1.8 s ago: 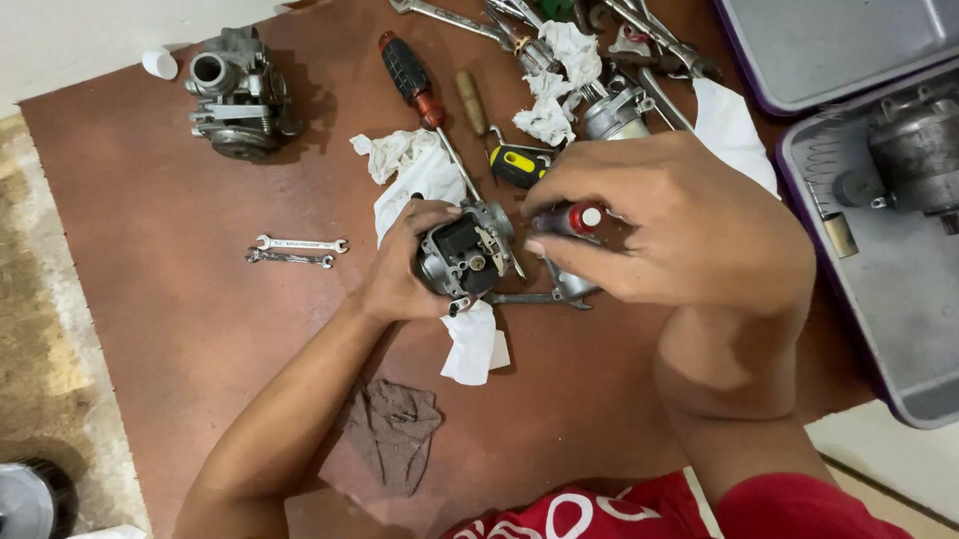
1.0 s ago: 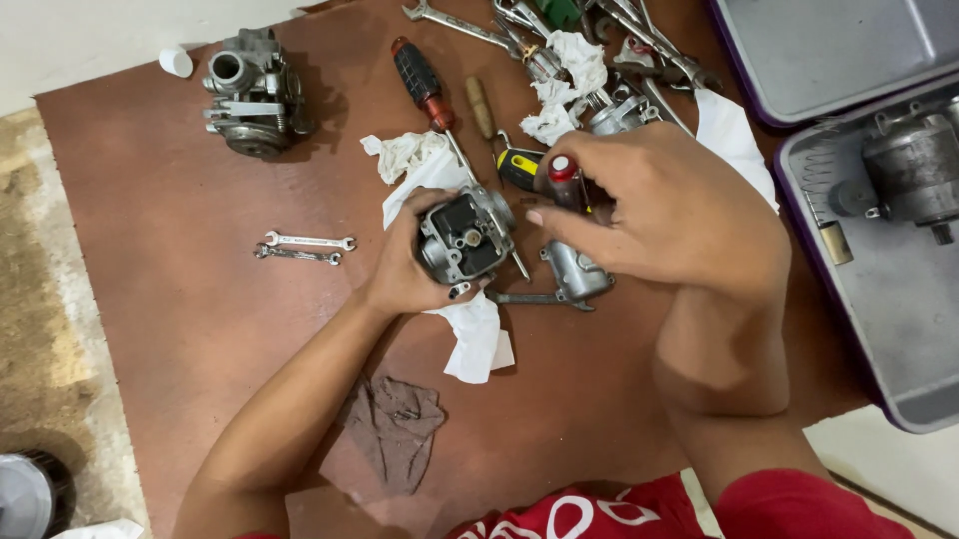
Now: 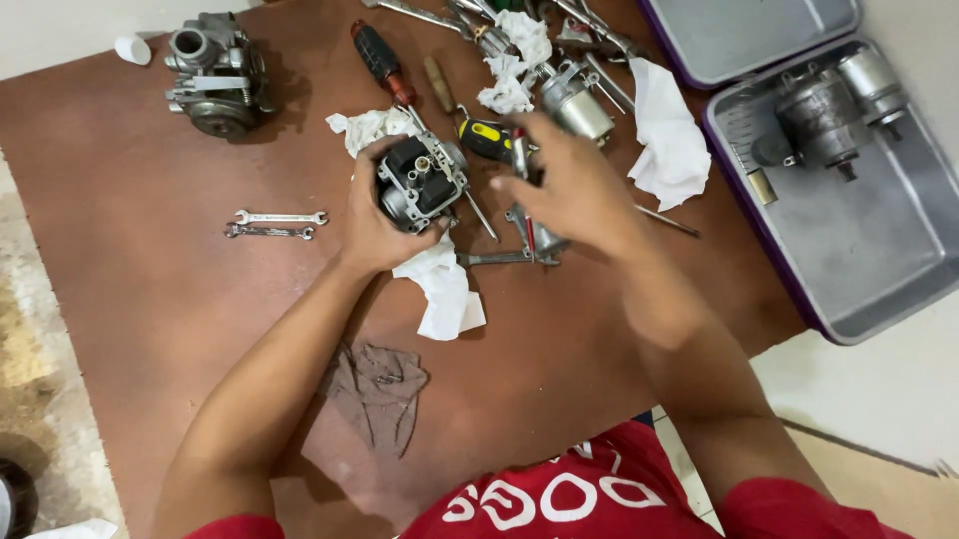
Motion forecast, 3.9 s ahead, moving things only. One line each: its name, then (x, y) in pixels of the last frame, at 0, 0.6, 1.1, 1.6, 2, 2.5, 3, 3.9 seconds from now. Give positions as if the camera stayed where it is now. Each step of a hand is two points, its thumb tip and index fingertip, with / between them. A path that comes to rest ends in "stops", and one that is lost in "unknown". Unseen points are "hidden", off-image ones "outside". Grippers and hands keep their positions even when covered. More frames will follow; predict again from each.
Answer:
open carburetor body with black float: (420, 180) (386, 155) (400, 165) (402, 170) (406, 169) (393, 137) (408, 174) (422, 182)
slim red screwdriver: (524, 187) (473, 186) (496, 215) stops
left hand: (446, 219)/(395, 132) (426, 189)/(355, 124) (438, 199)/(375, 127) (436, 206)/(374, 130) (437, 205)/(379, 126) (407, 199)/(381, 120) (432, 215)/(392, 124) (441, 226)/(391, 122)
right hand: (503, 183)/(509, 119) (481, 207)/(481, 169) (257, 240)/(262, 254) (282, 231)/(288, 240) (283, 228)/(290, 240) (325, 203)/(303, 191) (440, 192)/(427, 128) (452, 205)/(429, 127)

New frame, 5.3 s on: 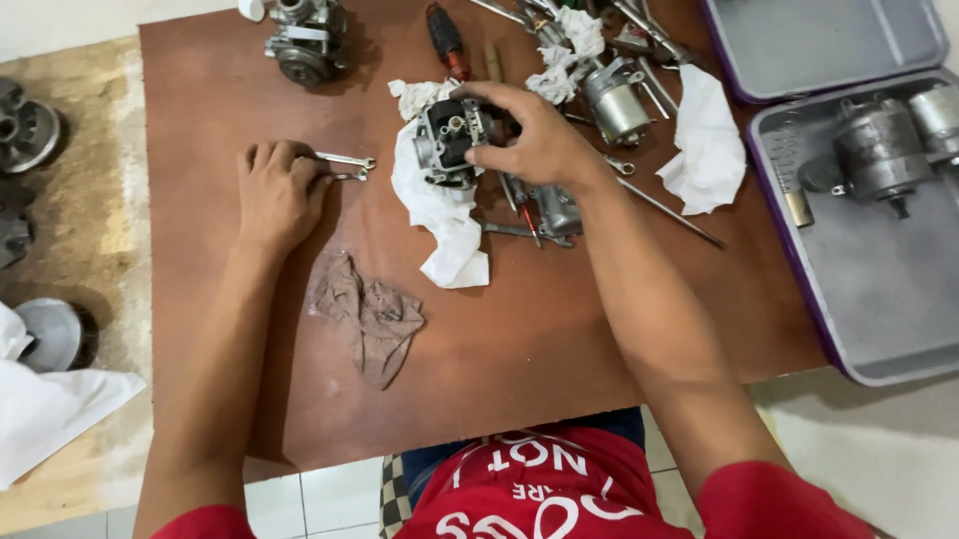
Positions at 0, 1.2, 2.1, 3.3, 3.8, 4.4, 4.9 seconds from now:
open carburetor body with black float: (454, 139) (458, 144) (457, 129) (457, 125) stops
small dark steel wrench: (333, 175) (484, 108) (516, 91) (513, 57) (481, 91) (479, 92) hidden
left hand: (328, 177)/(321, 171) (460, 134)/(450, 132) (480, 150)/(442, 81) (480, 152)/(440, 68) stops
right hand: (478, 163)/(463, 92) (476, 124)/(458, 121) (515, 86)/(515, 81) (515, 45)/(509, 52) (489, 109)/(474, 83) (481, 112)/(475, 94) (487, 84)/(478, 74)

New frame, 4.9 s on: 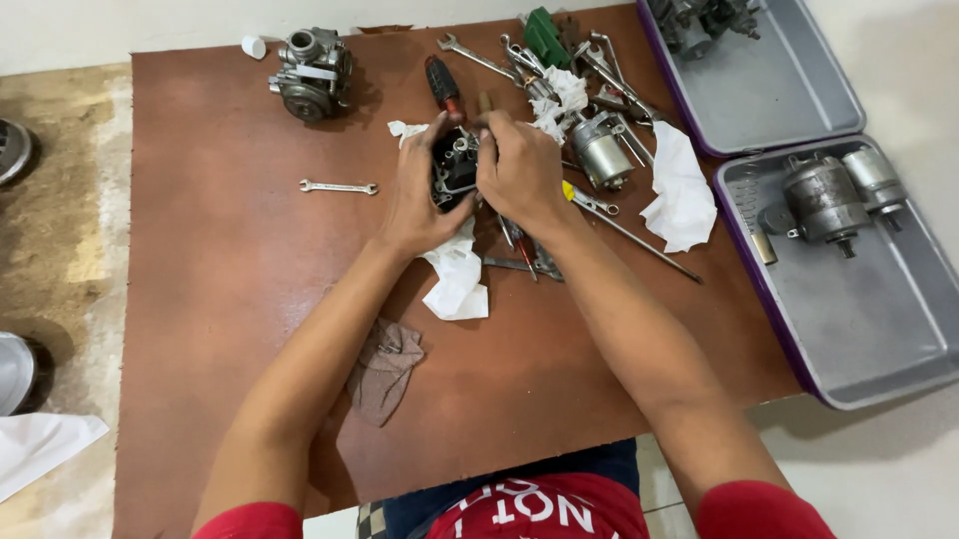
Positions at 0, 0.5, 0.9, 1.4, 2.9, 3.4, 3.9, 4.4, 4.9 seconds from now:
small dark steel wrench: hidden hidden hidden (490, 96) (484, 150) (492, 146) (504, 136) hidden hidden
left hand: (477, 191)/(445, 114) (479, 196)/(455, 126) (474, 205)/(460, 132) (469, 207)/(464, 132) (471, 206)/(463, 134) (472, 206)/(464, 136) stops
right hand: (486, 134)/(477, 126) (485, 133)/(474, 111) (480, 131)/(469, 115) (460, 103)/(474, 112) (468, 160)/(466, 147) (470, 150)/(461, 143) (491, 144)/(479, 131) (482, 145)/(482, 131) (478, 150)/(478, 140)

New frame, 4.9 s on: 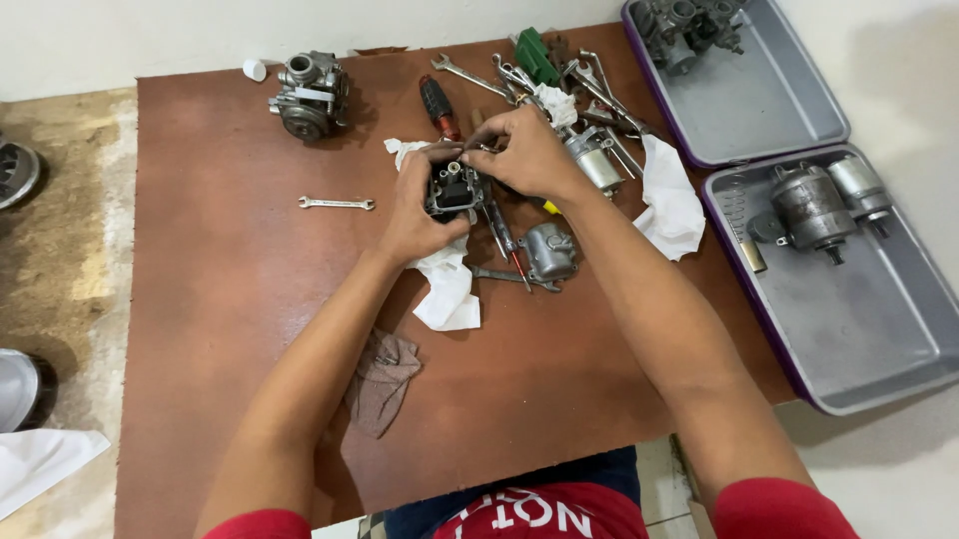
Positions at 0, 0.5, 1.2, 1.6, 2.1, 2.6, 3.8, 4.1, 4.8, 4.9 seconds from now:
open carburetor body with black float: (454, 186) (454, 185) (457, 185) (457, 182) (453, 178) (450, 173) (462, 208) (463, 211) (459, 223) (460, 222)
small dark steel wrench: hidden hidden hidden (517, 146) (529, 152) (541, 158) (522, 176) (524, 178) (512, 190) (513, 188)
tiny brass carburetor jet: (457, 159) (457, 155) (461, 151) (476, 157) (503, 164) (497, 160) (488, 191) (490, 198) (483, 209) (485, 208)
left hand: (463, 214)/(459, 152) (464, 214)/(455, 151) (468, 217)/(452, 140) (466, 219)/(451, 138) (465, 213)/(452, 138) (463, 207)/(433, 118) (467, 237)/(468, 171) (469, 245)/(468, 182) (471, 246)/(466, 195) (471, 244)/(466, 196)
right hand: (468, 161)/(468, 152) (466, 159)/(467, 148) (470, 152)/(470, 143) (484, 161)/(485, 145) (511, 168)/(512, 154) (508, 170)/(508, 156) (497, 196)/(490, 185) (496, 206)/(488, 192) (490, 211)/(484, 203) (491, 212)/(485, 203)

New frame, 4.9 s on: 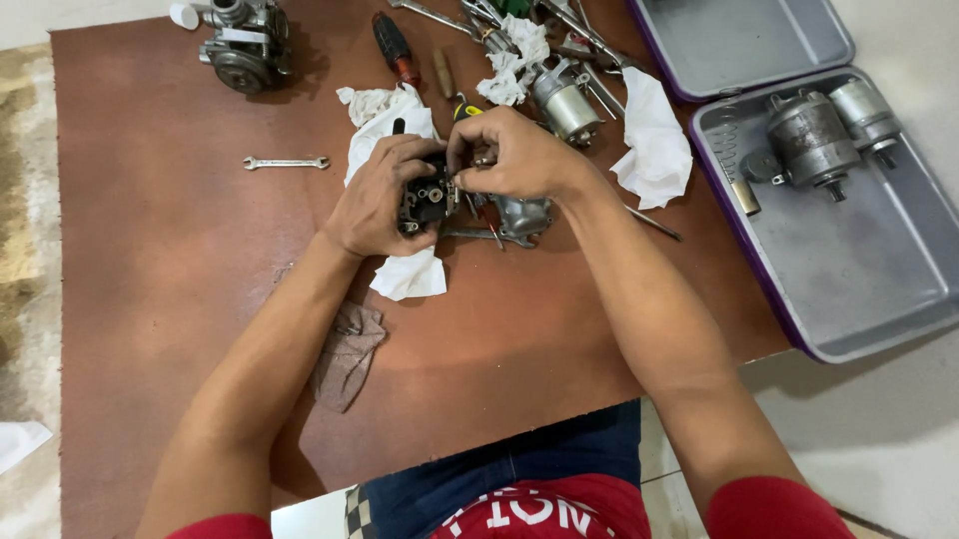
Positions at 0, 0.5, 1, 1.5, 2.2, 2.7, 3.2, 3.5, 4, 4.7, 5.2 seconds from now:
open carburetor body with black float: (429, 196) (425, 195) (424, 188) (423, 185) (401, 149) (390, 141) (385, 132) (378, 124) (380, 119) (393, 133) (391, 134)
small dark steel wrench: (484, 156) (481, 156) (484, 150) (484, 149) (518, 126) (575, 142) (578, 174) (456, 304) (371, 325) (442, 168) (439, 149)
tiny brass carburetor jet: (454, 180) (450, 179) (449, 173) (445, 173) (504, 165) (542, 160) (539, 190) (501, 218) (436, 265) (341, 334) (341, 334)
left hand: (443, 219)/(432, 167) (445, 215)/(432, 164) (442, 208)/(427, 156) (440, 208)/(424, 155) (421, 180)/(384, 109) (413, 170)/(372, 102) (407, 156)/(359, 95) (400, 153)/(350, 92) (402, 145)/(347, 94) (418, 161)/(366, 91) (413, 168)/(363, 87)
right hand: (461, 183)/(454, 174) (455, 182)/(448, 172) (455, 176)/(445, 164) (450, 175)/(442, 162) (489, 148)/(488, 132) (555, 164)/(550, 156) (551, 198)/(548, 184) (442, 312)/(429, 301) (376, 326)/(356, 323) (414, 162)/(422, 96) (408, 163)/(400, 97)

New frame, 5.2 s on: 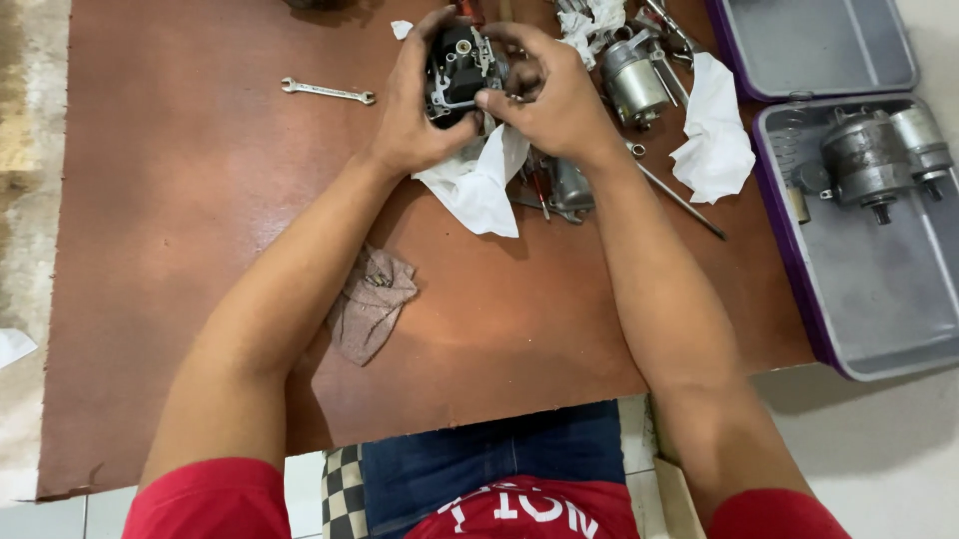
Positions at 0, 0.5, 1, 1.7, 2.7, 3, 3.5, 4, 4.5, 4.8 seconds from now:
small dark steel wrench: (514, 97) (522, 95) (531, 99) (534, 99) (505, 121) (509, 104) (508, 107) (542, 87) stops
left hand: (476, 114)/(450, 11) (474, 127)/(456, 6) stops
right hand: (478, 106)/(485, 31) (483, 110)/(489, 25) (495, 120)/(494, 22) (544, 102)/(490, 46) (486, 123)/(482, 24) (477, 93)/(478, 27) (475, 104)/(479, 36) (526, 90)/(511, 37) (497, 83)/(503, 46) (495, 86)/(504, 50)

